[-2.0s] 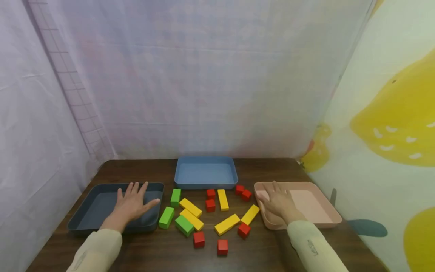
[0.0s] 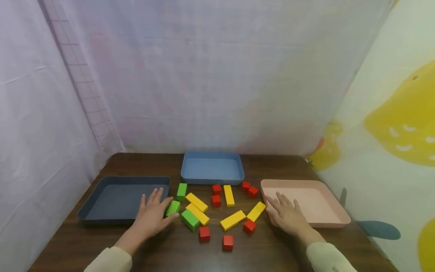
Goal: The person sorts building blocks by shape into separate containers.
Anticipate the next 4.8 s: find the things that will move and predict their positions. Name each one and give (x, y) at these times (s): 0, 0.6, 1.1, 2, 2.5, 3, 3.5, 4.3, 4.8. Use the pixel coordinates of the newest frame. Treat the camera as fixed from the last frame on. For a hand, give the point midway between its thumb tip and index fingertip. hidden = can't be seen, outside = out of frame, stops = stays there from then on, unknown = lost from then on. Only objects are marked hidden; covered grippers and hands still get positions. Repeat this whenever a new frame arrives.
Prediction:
green rectangular block: (173, 208) (174, 208) (177, 207) (170, 194) (144, 187) (132, 187) (128, 192) stops
left hand: (183, 203) (181, 207) (181, 208) (174, 194) (150, 189) (138, 190) (133, 196) (136, 186) (151, 181)

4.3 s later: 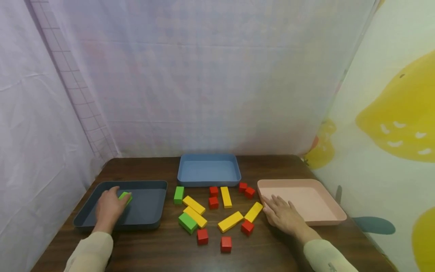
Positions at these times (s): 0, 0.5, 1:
left hand: (133, 190) (148, 185) (173, 183)

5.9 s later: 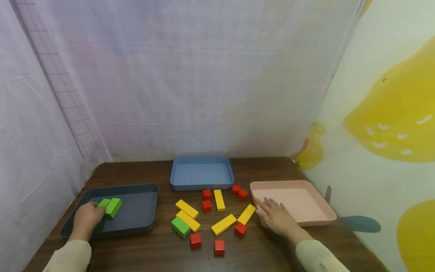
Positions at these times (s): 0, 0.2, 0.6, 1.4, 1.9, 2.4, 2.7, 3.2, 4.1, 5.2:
green rectangular block: (181, 227) (181, 227) (181, 227) (181, 227) (181, 227) (179, 229) (179, 232) (178, 233) (177, 221) (142, 198)
left hand: (107, 204) (108, 201) (120, 190) (177, 197) (189, 215) (188, 222) (187, 227) (185, 230) (183, 218) (150, 198)

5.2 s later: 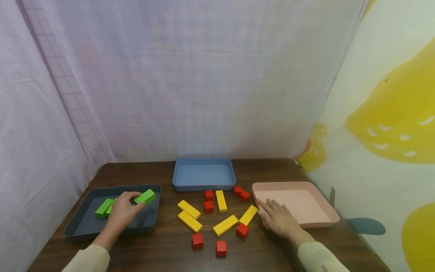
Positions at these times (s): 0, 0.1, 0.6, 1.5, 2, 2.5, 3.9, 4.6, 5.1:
green rectangular block: (145, 198) (143, 197) (133, 195) (128, 204) (126, 207) stops
left hand: (152, 198) (149, 197) (138, 195) (131, 197) (143, 191) (165, 195) (173, 201) stops

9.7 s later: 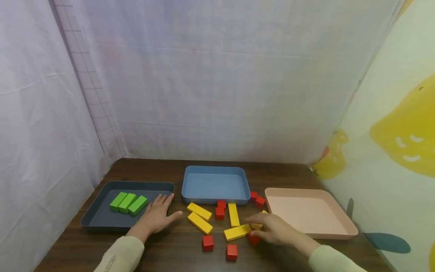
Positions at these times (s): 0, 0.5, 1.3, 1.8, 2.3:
small red cube: (254, 239) (253, 239) (248, 232) (239, 212) (233, 194)
right hand: (252, 224) (257, 233) (250, 227) (242, 209) (237, 190)

